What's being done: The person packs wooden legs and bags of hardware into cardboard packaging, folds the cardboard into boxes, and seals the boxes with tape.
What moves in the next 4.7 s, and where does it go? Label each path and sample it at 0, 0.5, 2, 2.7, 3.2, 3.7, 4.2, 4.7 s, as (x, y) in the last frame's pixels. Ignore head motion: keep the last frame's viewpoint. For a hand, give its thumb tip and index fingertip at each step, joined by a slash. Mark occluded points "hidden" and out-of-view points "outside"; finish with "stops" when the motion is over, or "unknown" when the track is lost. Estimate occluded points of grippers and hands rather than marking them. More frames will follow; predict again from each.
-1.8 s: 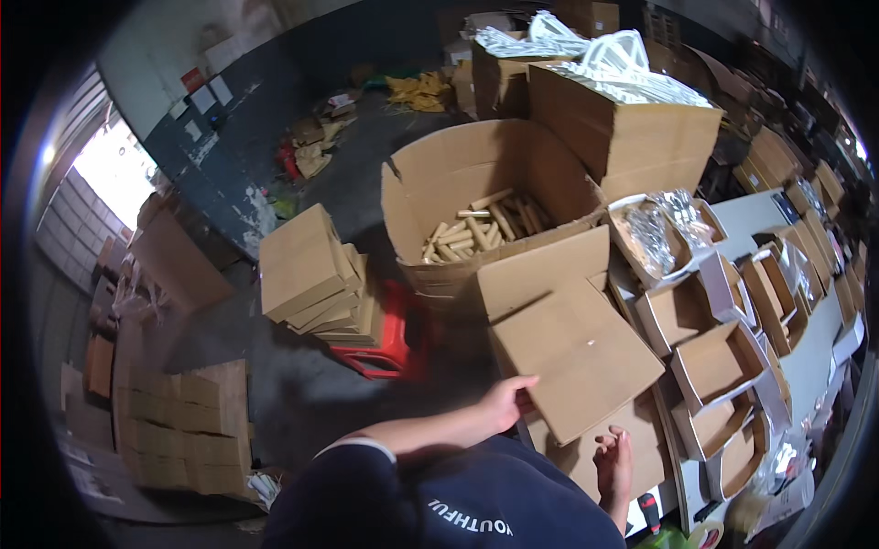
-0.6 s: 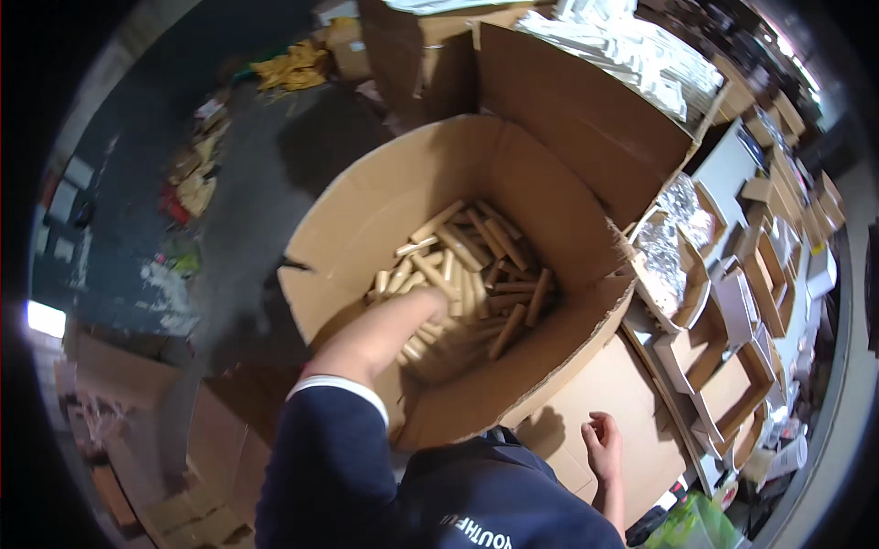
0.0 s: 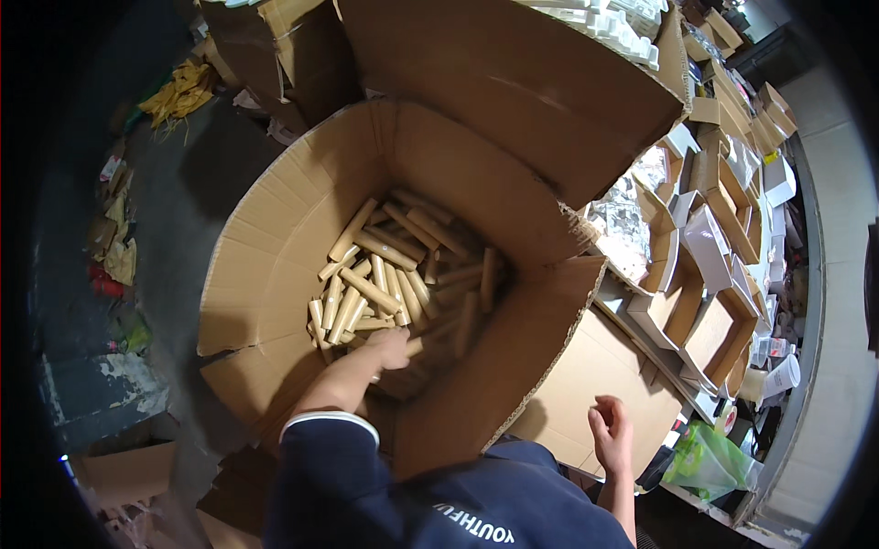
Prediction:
bunch of wooden legs: (408, 347) (653, 343) (555, 364) (567, 381) (583, 361) (608, 387) stops
bunch of wooden legs: hidden hidden (493, 279) (610, 383) (566, 354) (597, 383) stops
clear bag of metal brackets: (621, 231) (621, 231) (621, 231) (621, 231) (621, 231) (601, 201) (649, 375) (583, 385)
clear bag of wooden pieces: hidden hidden (596, 239) (596, 239) (596, 239) (596, 239) (588, 232) (684, 322)
left hand: (402, 360)/(403, 339) (633, 376)/(610, 327) (493, 284)/(486, 266) (592, 381)/(584, 350) (556, 400)/(567, 392) (611, 301)/(614, 282) (598, 239)/(606, 233) (645, 353)/(660, 354)
right hand: (592, 412)/(597, 401) (575, 412)/(668, 328) (574, 391)/(578, 378) (561, 362)/(569, 347) (639, 338)/(636, 332) (598, 215)/(605, 215) (653, 391)/(655, 386) (585, 397)/(604, 375)

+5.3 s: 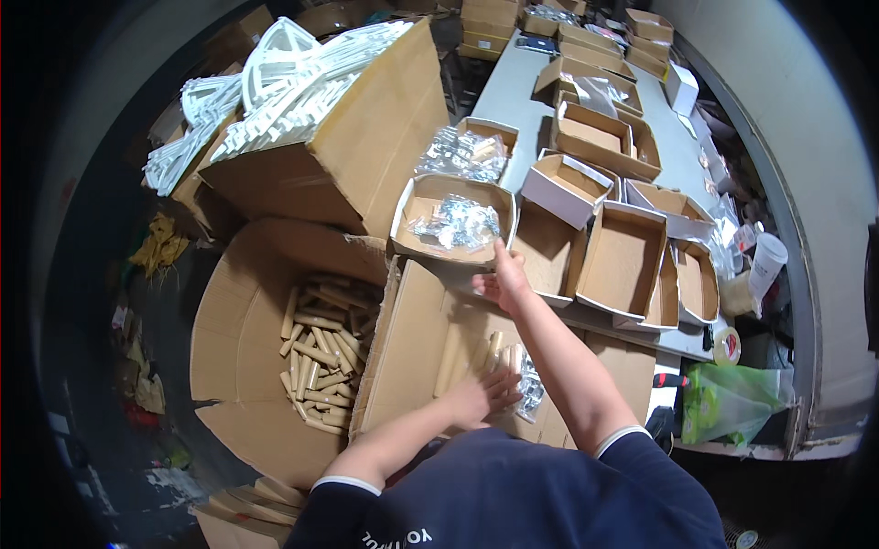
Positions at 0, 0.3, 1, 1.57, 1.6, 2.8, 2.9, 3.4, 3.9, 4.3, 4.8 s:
clear bag of screws: (457, 222) (457, 222) (523, 271) hidden hidden (471, 367) (472, 367) (471, 372) (471, 372) (497, 364) (570, 399)
white cardboard tray: (453, 221) (462, 219) (533, 272) (495, 339) (497, 337) (537, 263) (532, 259) (522, 250) (530, 233) (515, 226) (515, 226)
left hand: (494, 421)/(517, 398) (490, 418)/(508, 390) (484, 403)/(475, 362) (502, 392)/(493, 359) (506, 394)/(498, 359) (491, 402)/(494, 359) (489, 405)/(489, 357) (425, 406)/(391, 375) (432, 399)/(405, 373) (463, 395)/(456, 376) (503, 372)/(479, 326)
right hand: (497, 241)/(495, 254) (513, 248)/(521, 245) (599, 324)/(588, 277) (560, 369)/(566, 332) (563, 368)/(567, 331) (568, 301)/(557, 307) (568, 286)/(553, 296) (551, 286)/(545, 289) (581, 273)/(563, 273) (459, 381)/(461, 355) (593, 402)/(615, 393)

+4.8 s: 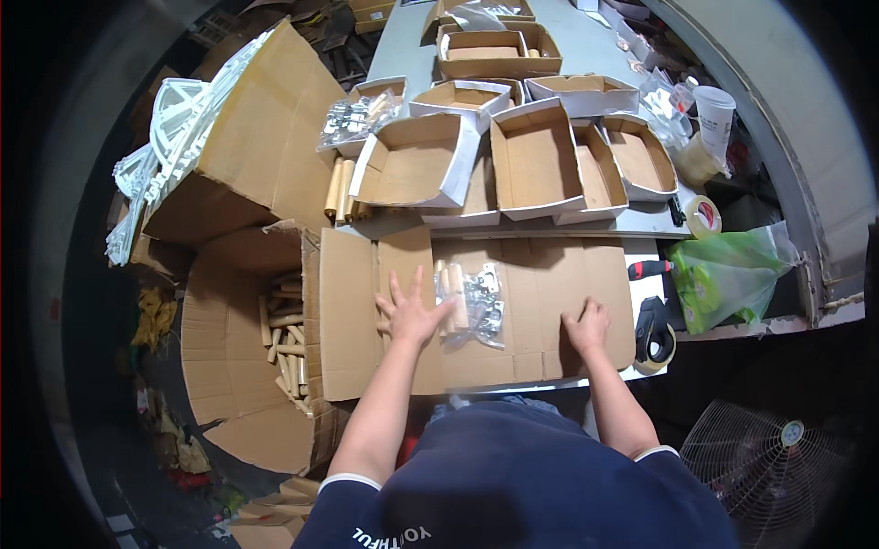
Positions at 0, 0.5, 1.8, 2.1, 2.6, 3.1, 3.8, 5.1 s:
foldable brown cardboard box: (481, 313) (482, 326) (458, 329) (458, 329) (459, 327) (453, 327) (458, 327) (452, 329)
black tape dispenser: (654, 335) (654, 335) (654, 335) (654, 335) (654, 335) (654, 335) (655, 323) (507, 319)
left hand: (455, 308)/(418, 270) (474, 348)/(466, 310) (464, 338)/(463, 314) (466, 327)/(464, 294) (468, 330)/(463, 302) (478, 345)/(457, 316) (475, 342)/(456, 315) (480, 333)/(461, 320)
right hand: (570, 315)/(592, 299) (528, 370)/(543, 315) (501, 328)/(517, 289) (515, 316)/(529, 283) (493, 333)/(498, 295) (493, 331)/(496, 296) (642, 335)/(643, 322) (513, 319)/(486, 302)

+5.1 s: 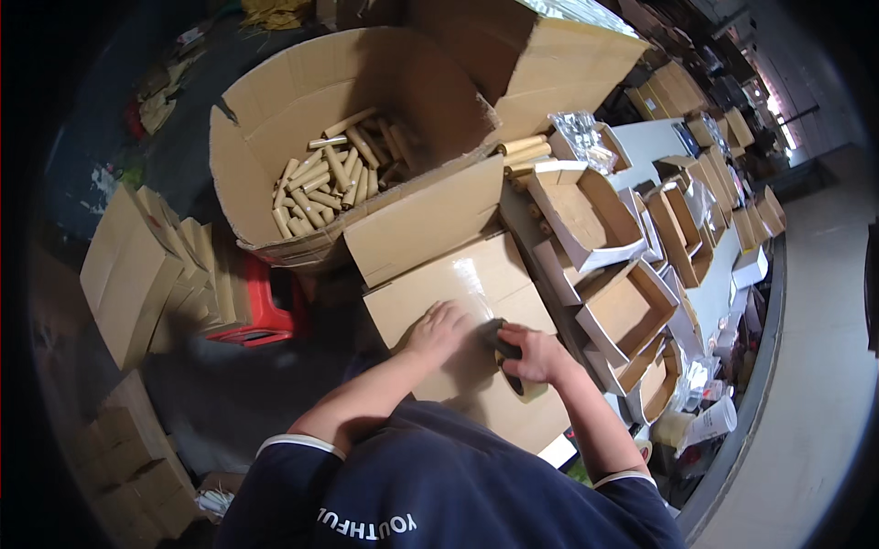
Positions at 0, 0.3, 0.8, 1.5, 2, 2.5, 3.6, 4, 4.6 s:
foldable brown cardboard box: (460, 313) (461, 319) (464, 313) (448, 299) (452, 305) (460, 319) (454, 337) (457, 343) (459, 333)
black tape dispenser: (514, 360) (534, 408) (525, 404) (564, 439) (554, 469) (554, 469) (554, 469) (549, 472) (517, 310)
left hand: (461, 338)/(464, 315) (461, 346)/(461, 317) (498, 361)/(508, 331) (484, 342)/(498, 307) (453, 267)/(459, 227) (470, 267)/(478, 222) (496, 299)/(494, 285) (490, 303)/(493, 300) (530, 282)/(514, 296)
right hand: (508, 363)/(502, 331) (528, 419)/(521, 391) (510, 384)/(508, 375) (543, 437)/(567, 423) (501, 380)/(525, 374) (512, 326)/(533, 314) (531, 325)/(522, 337) (529, 464)/(523, 470) (467, 334)/(517, 331)

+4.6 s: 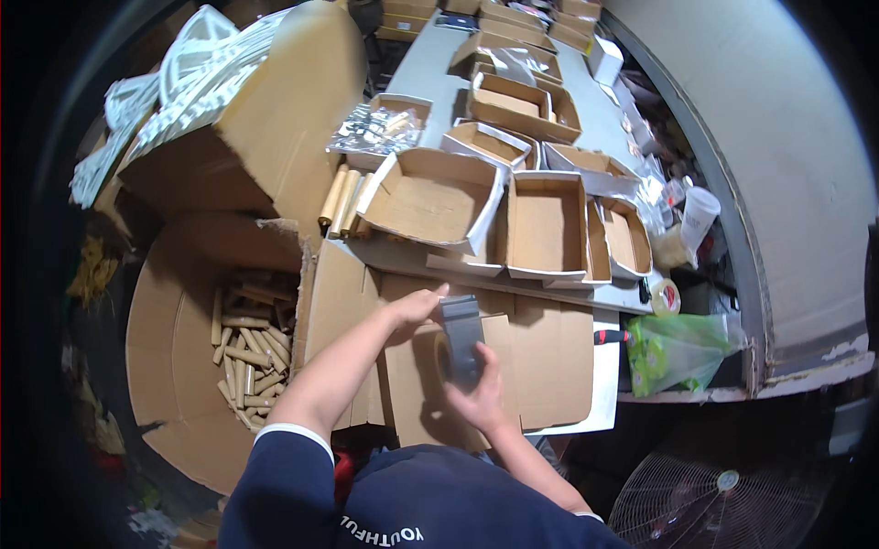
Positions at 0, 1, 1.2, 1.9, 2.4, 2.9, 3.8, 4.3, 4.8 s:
foldable brown cardboard box: (446, 377) (461, 383) (456, 381) (456, 365) (471, 332) (476, 331) (478, 334) (478, 331) (469, 328)
black tape dispenser: (461, 340) (458, 380) (457, 375) (483, 350) (483, 350) (483, 350) (480, 442) (481, 424) (564, 414)
left hand: (451, 289)/(453, 307) (450, 307)/(438, 310) (460, 318)/(452, 320) (410, 423)/(402, 421) (420, 382)/(396, 368) (425, 383)/(414, 344) (459, 380)/(463, 329) (452, 384)/(484, 383) (452, 392)/(453, 378)
right hand: (450, 385)/(479, 345) (452, 397)/(470, 362) (452, 391)/(470, 355) (505, 408)/(521, 408) (501, 392)/(518, 391) (513, 382)/(523, 378) (478, 461)/(491, 441) (478, 412)/(488, 397) (578, 409)/(579, 397)

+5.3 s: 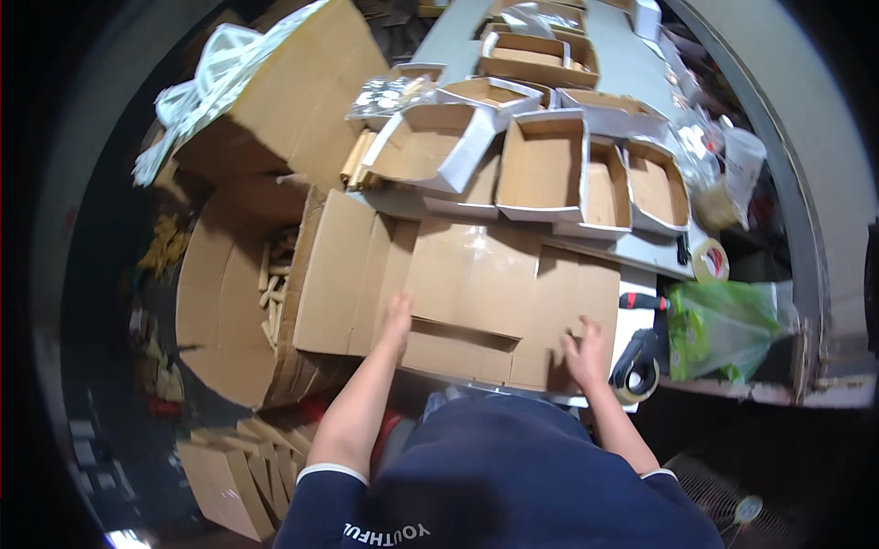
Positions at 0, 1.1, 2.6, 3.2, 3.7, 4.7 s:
foldable brown cardboard box: (474, 279) (210, 483) hidden hidden hidden hidden
bunch of wooden legs: hidden hidden (318, 268) (413, 273) (441, 290) (416, 255)
bunch of wooden legs: hidden hidden hidden hidden (349, 302) (282, 233)
left hand: (405, 292)/(393, 288) (213, 528)/(215, 511) (336, 275)/(316, 279) (305, 234)/(309, 228) (359, 294)/(358, 302) (285, 244)/(295, 240)
right hand: (566, 339)/(582, 318) (410, 399)/(392, 375) (368, 289)/(371, 268) (415, 265)/(415, 254) (428, 284)/(452, 269) (410, 252)/(422, 240)

